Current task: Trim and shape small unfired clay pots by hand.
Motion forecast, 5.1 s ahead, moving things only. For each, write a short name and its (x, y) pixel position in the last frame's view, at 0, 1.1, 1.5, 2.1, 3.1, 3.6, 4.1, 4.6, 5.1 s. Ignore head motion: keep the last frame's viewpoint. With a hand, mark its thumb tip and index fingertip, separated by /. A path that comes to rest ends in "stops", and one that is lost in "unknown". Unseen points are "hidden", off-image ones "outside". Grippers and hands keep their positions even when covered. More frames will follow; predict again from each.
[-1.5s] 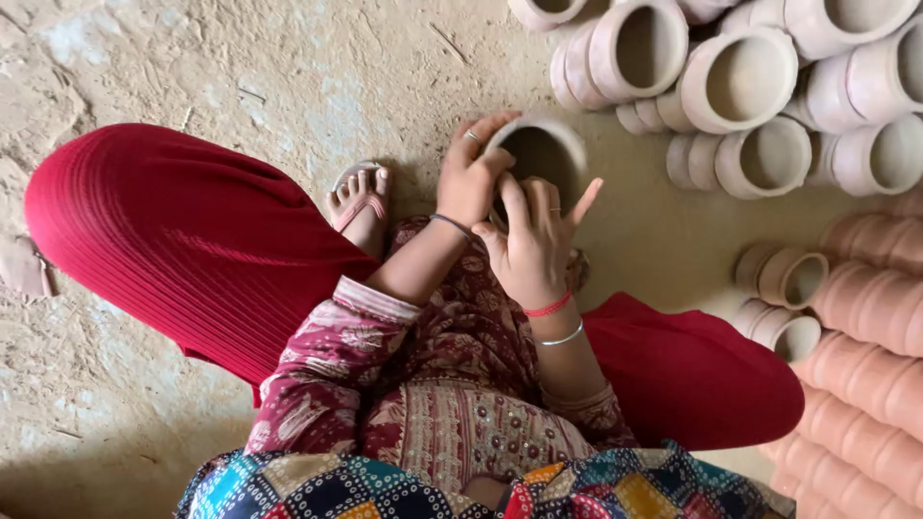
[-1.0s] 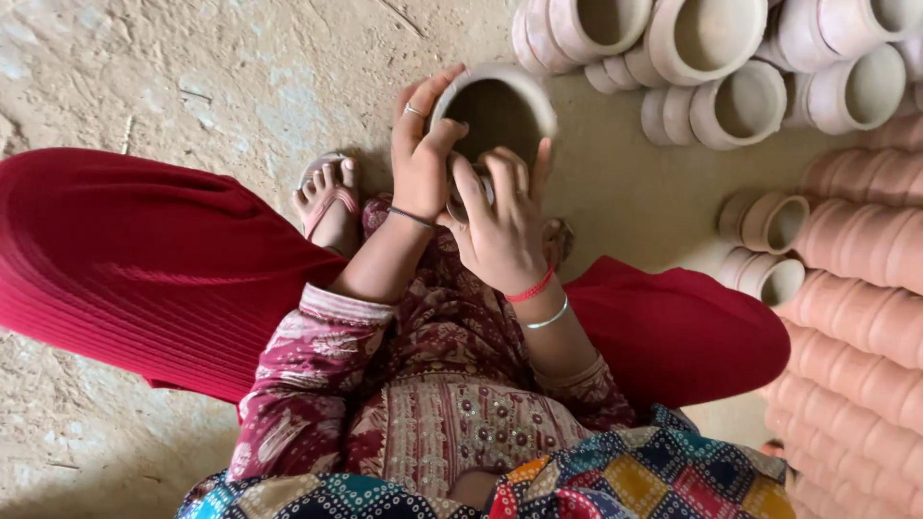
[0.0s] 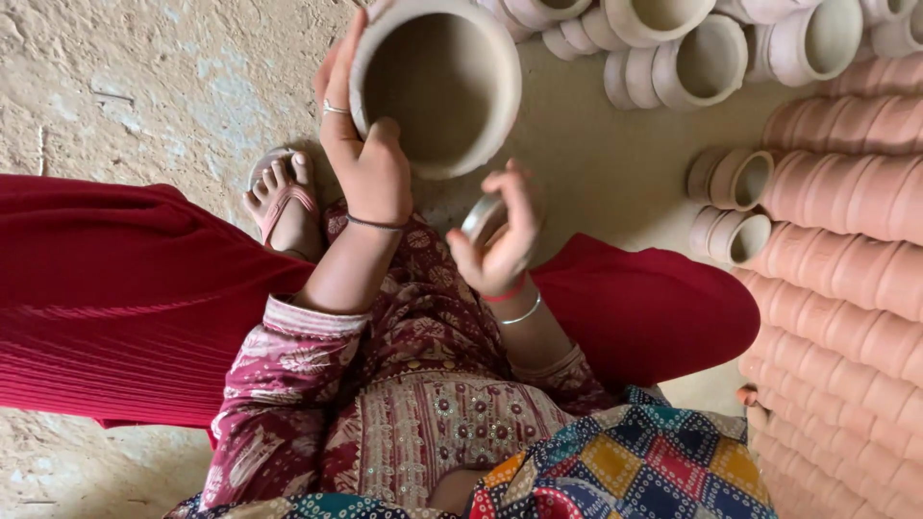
small unfired clay pot: (436, 87) (443, 88) (495, 155) (491, 171) (497, 153) (472, 182) (456, 205) (487, 165) (478, 197)
metal ring scraper: (483, 219) (562, 147) (581, 156) (569, 169) (582, 169) (590, 136) (477, 197) (584, 164) (533, 167)
left hand: (389, 129)/(370, 34) (410, 143)/(358, 41) (431, 168)/(484, 92) (429, 135)/(408, 26) (426, 169)/(430, 74) (412, 162)/(439, 71) (431, 181)/(448, 81) (434, 148)/(415, 47) (426, 187)/(463, 112)
right hand: (451, 230)/(514, 178) (545, 165)/(578, 108) (581, 161)/(602, 116) (544, 170)/(568, 132) (578, 178)/(596, 137) (587, 151)/(566, 114) (469, 193)/(464, 160) (531, 171)/(588, 128) (527, 177)/(526, 136)

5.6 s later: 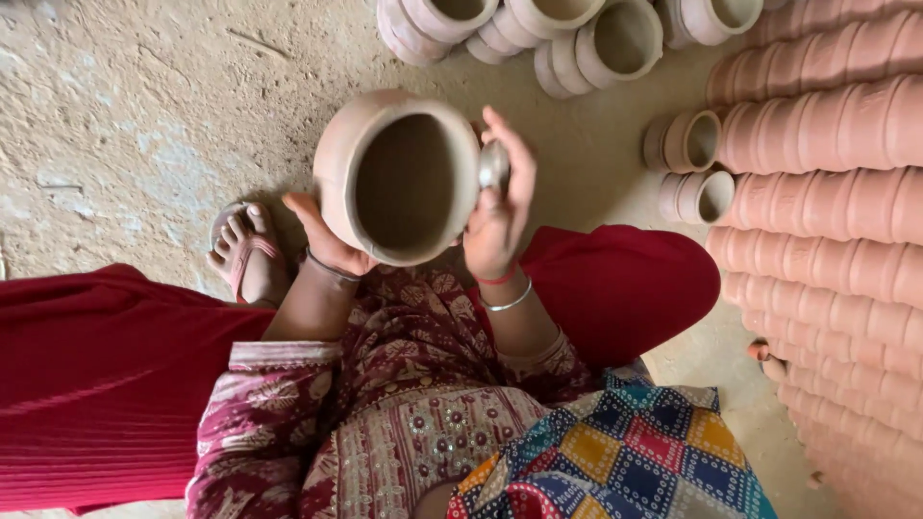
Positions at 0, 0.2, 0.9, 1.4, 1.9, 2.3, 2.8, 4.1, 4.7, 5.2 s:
small unfired clay pot: (399, 177) (388, 189) (407, 176) (332, 135) (343, 137) (339, 141) (330, 120) (414, 173) (401, 175) (394, 173)
metal ring scraper: (493, 166) (465, 178) (421, 207) (393, 200) (410, 190) (440, 150) (420, 169) (474, 141) (432, 197) (430, 208)
left hand: (280, 193)/(387, 154) (324, 215)/(382, 147) (381, 199)/(403, 141) (265, 165)/(308, 106) (287, 181)/(300, 113) (262, 175)/(311, 109) (251, 156)/(314, 95) (411, 173)/(354, 136) (383, 157)/(381, 206) (381, 168)/(375, 216)
right hand: (489, 192)/(499, 129) (460, 195)/(479, 139) (407, 227)/(389, 175) (391, 208)/(397, 153) (398, 207)/(401, 163) (429, 167)/(443, 124) (408, 193)/(436, 131) (485, 154)/(479, 107) (400, 207)/(434, 155) (395, 196)/(426, 163)

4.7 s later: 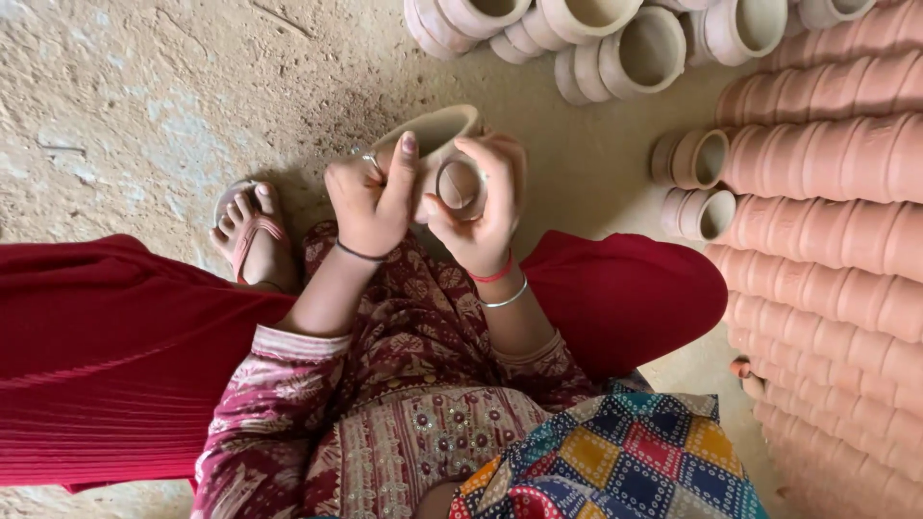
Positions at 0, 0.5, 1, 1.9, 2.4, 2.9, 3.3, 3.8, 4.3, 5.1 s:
small unfired clay pot: (428, 159) (422, 156) (419, 143) (408, 147) (417, 147) (380, 130) (431, 123) (383, 130) (431, 130) (403, 151)
metal ring scraper: (460, 185) (456, 196) (462, 205) (451, 185) (462, 202) (436, 202) (448, 155) (465, 86) (461, 116) (455, 169)
left hand: (411, 139)/(401, 189) (409, 149)/(396, 199) (362, 118)/(370, 170) (399, 141)/(395, 185) (342, 120)/(360, 181) (277, 81)/(320, 117) (374, 130)/(376, 145) (389, 116)/(377, 125) (393, 146)/(396, 144) (390, 131)/(389, 189)
right hand: (426, 193)/(466, 141) (421, 181)/(458, 149) (423, 224)/(464, 163) (413, 185)/(449, 145) (425, 216)/(457, 165) (406, 207)/(431, 173) (462, 114)/(418, 104) (480, 95)/(466, 17) (480, 70)/(437, 61) (421, 176)/(459, 109)

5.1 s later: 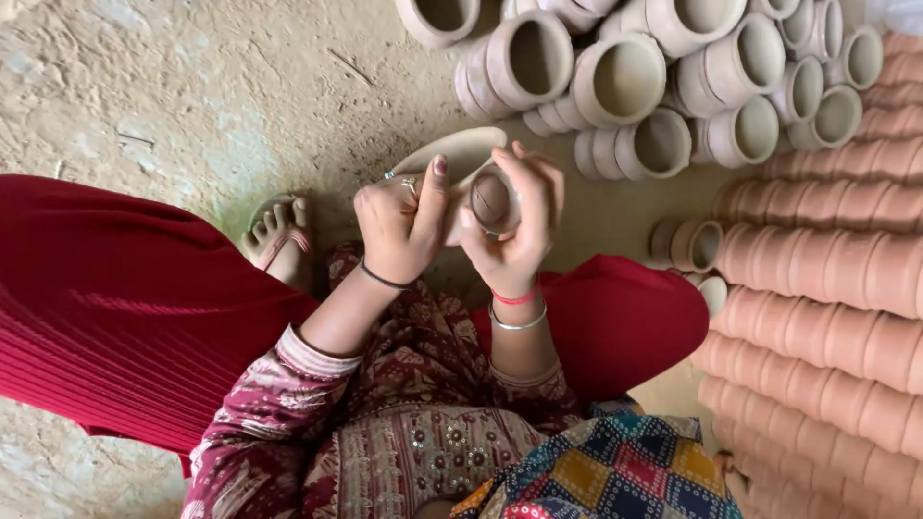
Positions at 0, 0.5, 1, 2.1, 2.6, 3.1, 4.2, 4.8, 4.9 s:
small unfired clay pot: (450, 180) (407, 144) (427, 171) (445, 223) (437, 223) (426, 226) (441, 237) (442, 256) (453, 257)
metal ring scraper: (495, 200) (446, 220) (457, 213) (526, 242) (504, 239) (492, 226) (513, 263) (509, 257) (508, 256)
left hand: (441, 162)/(429, 213) (349, 125)/(358, 187) (398, 148)/(383, 196) (401, 283)/(426, 225) (454, 302)/(470, 270) (438, 297)/(468, 273) (422, 318)/(442, 217) (417, 320)/(442, 310) (422, 310)/(450, 301)
right hand: (464, 203)/(505, 150) (422, 232)/(463, 194) (426, 207)/(460, 165) (516, 254)/(519, 203) (493, 245)/(491, 205) (484, 233)/(482, 194) (507, 279)/(504, 220) (489, 219)/(465, 184) (490, 236)/(458, 192)

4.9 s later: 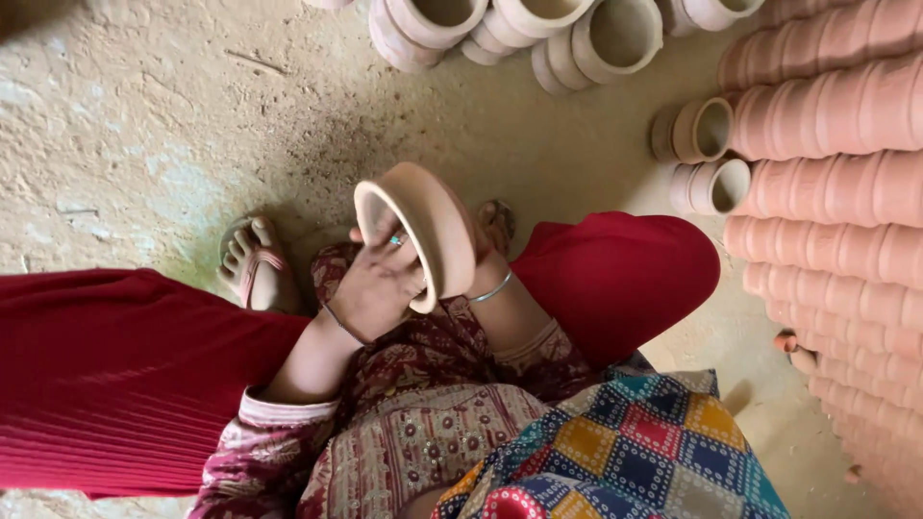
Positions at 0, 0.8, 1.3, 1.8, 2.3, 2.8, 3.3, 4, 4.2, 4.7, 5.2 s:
small unfired clay pot: (418, 236) (372, 221) (398, 236) (373, 220) (358, 211) (421, 239) (378, 216) (369, 207) (370, 200) (421, 222) (361, 173)
metal ring scraper: (449, 224) (443, 216) (423, 182) (414, 218) (422, 259) (421, 262) (421, 267) (401, 237) (407, 208) (387, 233) (367, 258)
left hand: (411, 295)/(433, 280) (431, 297)/(419, 215) (416, 294)/(443, 263) (399, 305)/(419, 256) (376, 290)/(385, 242) (412, 311)/(448, 281) (398, 305)/(398, 283) (402, 286)/(413, 259) (395, 287)/(412, 239) (407, 297)/(437, 274) (282, 166)/(323, 158)
right hand: (439, 207)/(395, 171) (444, 226)/(420, 185) (429, 193)/(402, 160) (395, 233)/(402, 173) (407, 256)/(417, 227) (439, 164)/(423, 151) (397, 276)/(412, 226) (375, 257)/(389, 202) (381, 203)/(392, 174) (454, 147)/(434, 146) (347, 257)/(366, 209)

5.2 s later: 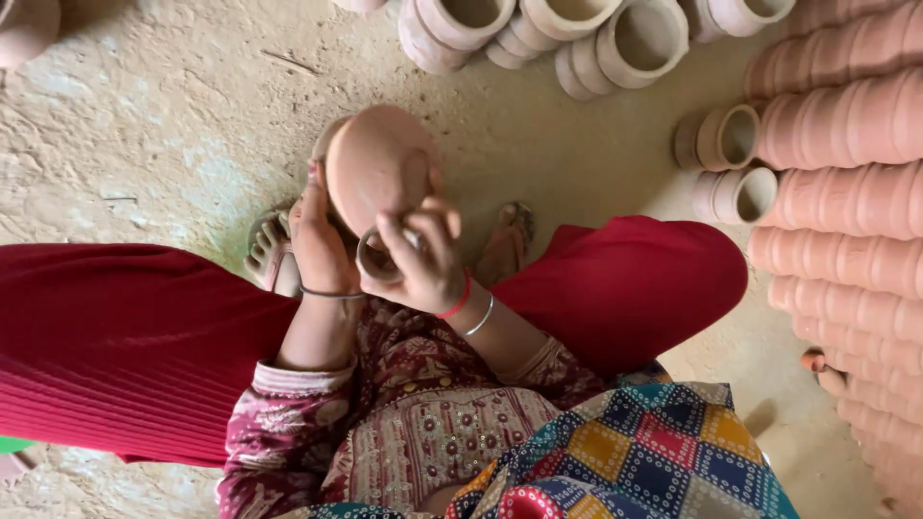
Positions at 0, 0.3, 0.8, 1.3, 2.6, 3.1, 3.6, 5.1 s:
small unfired clay pot: (378, 170) (391, 189) (373, 173) (367, 176) (391, 181) (393, 168) (397, 169) (431, 215)
metal ring scraper: (382, 255) (421, 166) (380, 225) (403, 212) (438, 154) (407, 194) (401, 182) (490, 148)
left hand: (301, 161)/(342, 154) (347, 181)/(375, 183) (312, 169)/(350, 163) (322, 190)/(358, 201) (336, 147)/(363, 183) (326, 157)/(365, 167) (326, 161)/(366, 174) (418, 205)/(407, 228)
right hand: (362, 253)/(383, 207) (391, 175)/(417, 139) (362, 227)/(389, 178) (381, 211)/(403, 188) (424, 154)/(434, 116) (381, 198)/(406, 153) (369, 194)/(398, 145) (493, 153)/(478, 123)

